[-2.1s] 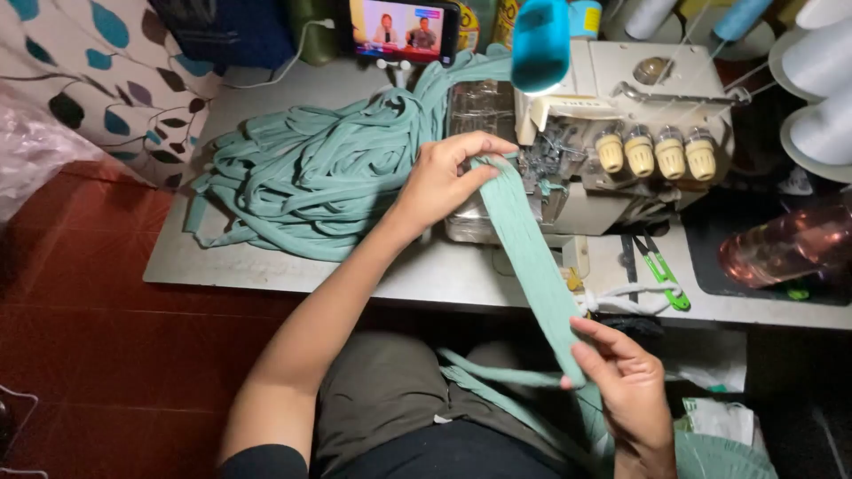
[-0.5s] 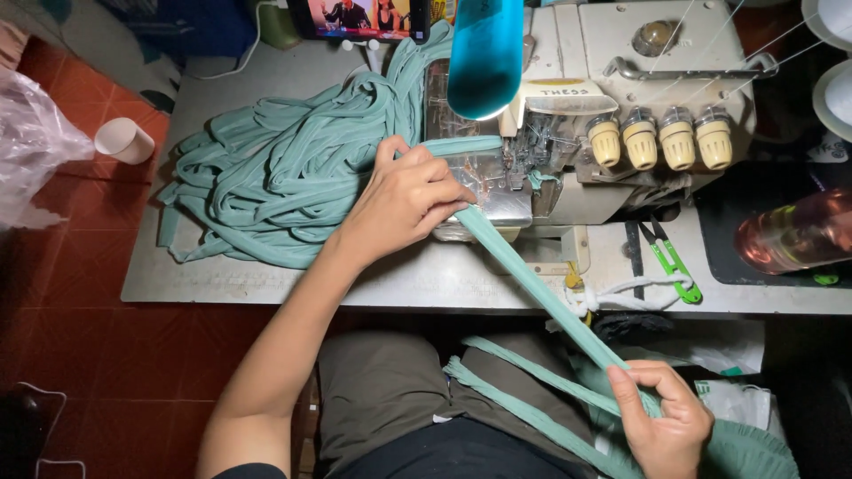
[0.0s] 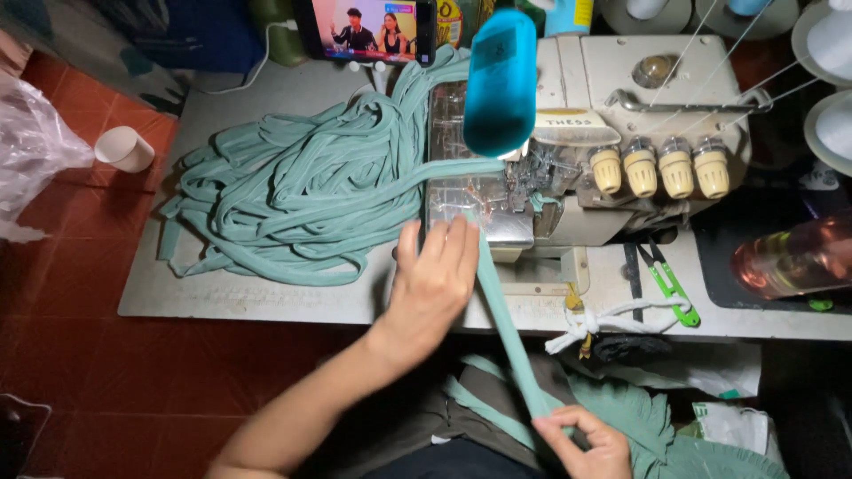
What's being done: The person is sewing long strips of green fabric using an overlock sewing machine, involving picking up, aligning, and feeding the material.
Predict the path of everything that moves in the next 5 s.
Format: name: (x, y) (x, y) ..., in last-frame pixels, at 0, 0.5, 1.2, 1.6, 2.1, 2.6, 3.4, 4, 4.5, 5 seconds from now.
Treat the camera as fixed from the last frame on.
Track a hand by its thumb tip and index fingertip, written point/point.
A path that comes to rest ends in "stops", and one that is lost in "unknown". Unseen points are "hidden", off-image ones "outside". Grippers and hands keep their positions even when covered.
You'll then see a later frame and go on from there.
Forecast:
long green fabric strip: (514, 349) (520, 350) (520, 337) (517, 311) (508, 293) (519, 328) (506, 399) (503, 391) (516, 370) (520, 353)
left hand: (459, 245)/(472, 228) (488, 253)/(521, 219) (478, 267)/(511, 220) (475, 272)/(510, 226) (484, 260)/(515, 228) (451, 339)/(476, 320) (495, 476)/(509, 450) (497, 471)/(510, 468) outside (474, 251)/(511, 237)
right hand: (541, 420)/(547, 428) (510, 448)/(523, 411) (511, 410)/(504, 422) (509, 341)/(500, 343) (509, 253)/(496, 271) (508, 392)/(516, 376) outside outside outside outside

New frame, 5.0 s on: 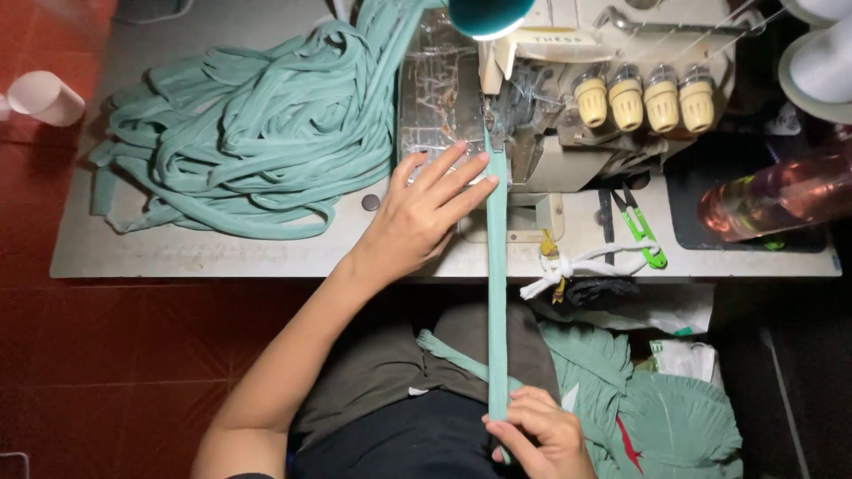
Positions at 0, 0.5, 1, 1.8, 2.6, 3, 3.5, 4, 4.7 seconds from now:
long green fabric strip: (498, 299) (499, 263) (499, 215) (496, 227) (485, 262) (485, 258) (500, 256) (495, 239) (496, 175)
left hand: (451, 195)/(492, 177) (462, 198)/(494, 177) (465, 203)/(494, 175) (459, 240)/(480, 204) (469, 364)/(475, 335) (471, 366)/(468, 336) (453, 334)/(458, 304) (460, 191)/(489, 178) (464, 194)/(485, 173)
right hand: (488, 421)/(489, 429) (485, 329)/(477, 341) (487, 233)/(480, 237) (482, 284)/(481, 267) (476, 370)/(477, 374) (481, 371)/(475, 386) (494, 396)/(484, 397) (491, 346)/(490, 334) (488, 218)/(496, 196)

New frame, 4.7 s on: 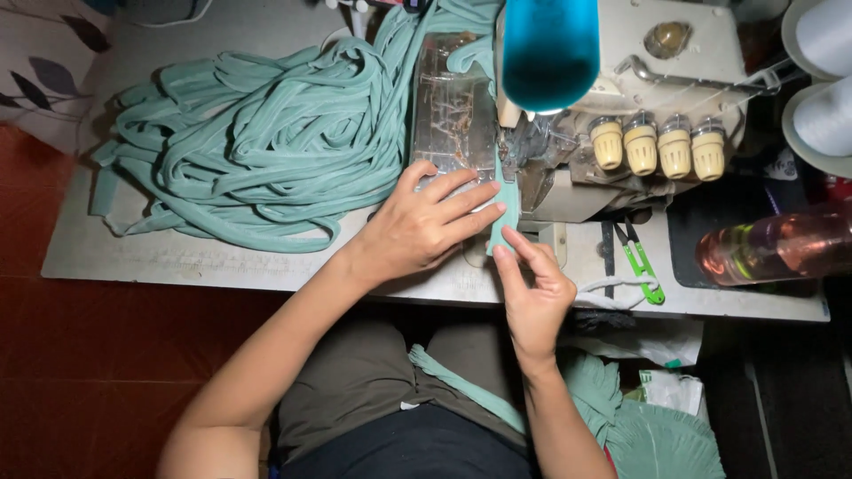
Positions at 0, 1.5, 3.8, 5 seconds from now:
long green fabric strip: (506, 202) (423, 41) (288, 186) (288, 186)
long green fabric strip: (473, 391) (473, 391) (450, 388) (421, 366)
left hand: (480, 226)/(502, 207) (338, 24)/(358, 25) (429, 397)/(427, 381) (356, 317)/(351, 322)
right hand: (500, 249)/(509, 228) (518, 363)/(510, 349) (473, 401)/(489, 406) (462, 392)/(474, 390)

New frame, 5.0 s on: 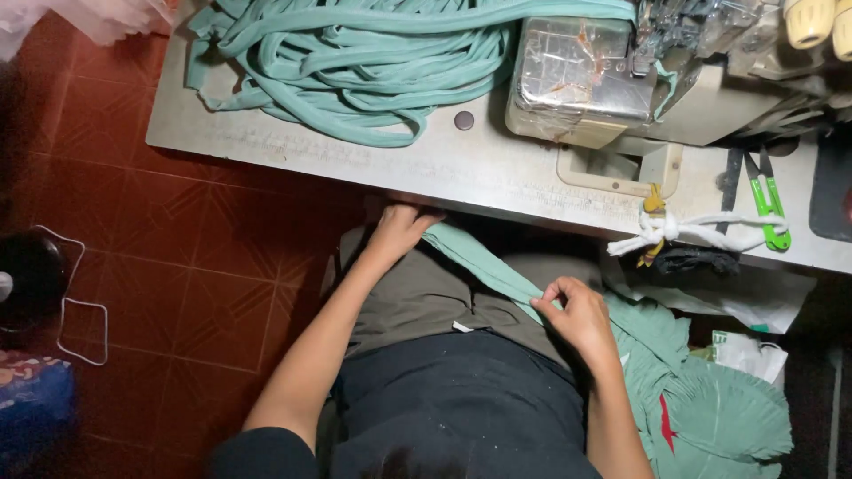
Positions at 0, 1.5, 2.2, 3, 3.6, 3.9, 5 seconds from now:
long green fabric strip: (495, 273) (563, 275) (576, 217) (629, 206) (627, 223) (618, 228) (574, 250)
left hand: (434, 217)/(428, 223) (423, 172)/(423, 143) (637, 103)/(654, 91) (542, 109)/(553, 88) (556, 80)/(573, 76) (561, 75)/(565, 70) (595, 119)/(641, 99)
right hand: (535, 304)/(547, 304) (673, 348)/(670, 341) (555, 297)/(549, 271) (696, 303)/(700, 299) (693, 319)/(698, 327) (666, 318)/(678, 336) (548, 336)/(547, 330)

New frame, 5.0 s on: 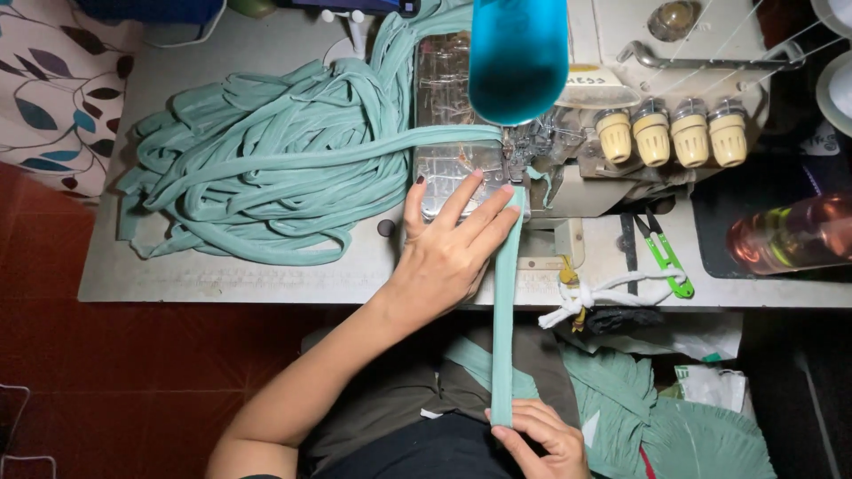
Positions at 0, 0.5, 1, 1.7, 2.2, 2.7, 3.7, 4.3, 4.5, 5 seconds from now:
long green fabric strip: (503, 333) (517, 334) (508, 306) (505, 269) (510, 281) (511, 317) (493, 358) (494, 351) (499, 344) (520, 358)
left hand: (478, 231)/(510, 212) (485, 226)/(512, 189) (469, 245)/(504, 205) (475, 249)/(515, 214) (479, 253)/(514, 218) (455, 419)/(473, 407) (476, 436)/(488, 413) (481, 438)/(477, 383) (480, 460)/(479, 379) (472, 242)/(507, 224)
right hand: (492, 426)/(490, 420) (505, 421)/(501, 430) (505, 372)/(487, 379) (514, 245)/(496, 245) (503, 317)/(509, 295) (506, 417)/(510, 409) (478, 448)/(479, 452) (480, 441)/(510, 403) (481, 459)/(473, 452) outside

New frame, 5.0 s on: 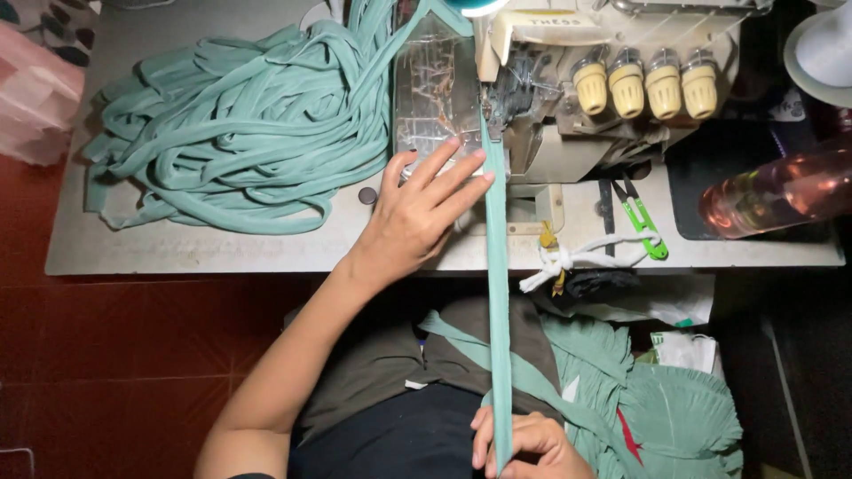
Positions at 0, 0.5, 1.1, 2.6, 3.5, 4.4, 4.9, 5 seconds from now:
long green fabric strip: (499, 306) (488, 256) (491, 219) (490, 251) (486, 251) (492, 251) (504, 252) (505, 250)
left hand: (452, 196)/(486, 176) (462, 190)/(487, 169) (459, 196)/(491, 175) (472, 378)/(453, 341) (450, 377)/(455, 370) (489, 399)/(479, 385) (453, 215)/(485, 184) (460, 209)/(490, 182)
right hand: (491, 466)/(490, 475) (475, 362)/(484, 378) (487, 264)/(480, 267) (479, 346)/(473, 329) (471, 360)/(469, 334) (482, 357)/(471, 342) (498, 375)/(488, 362) (496, 378)/(490, 374)

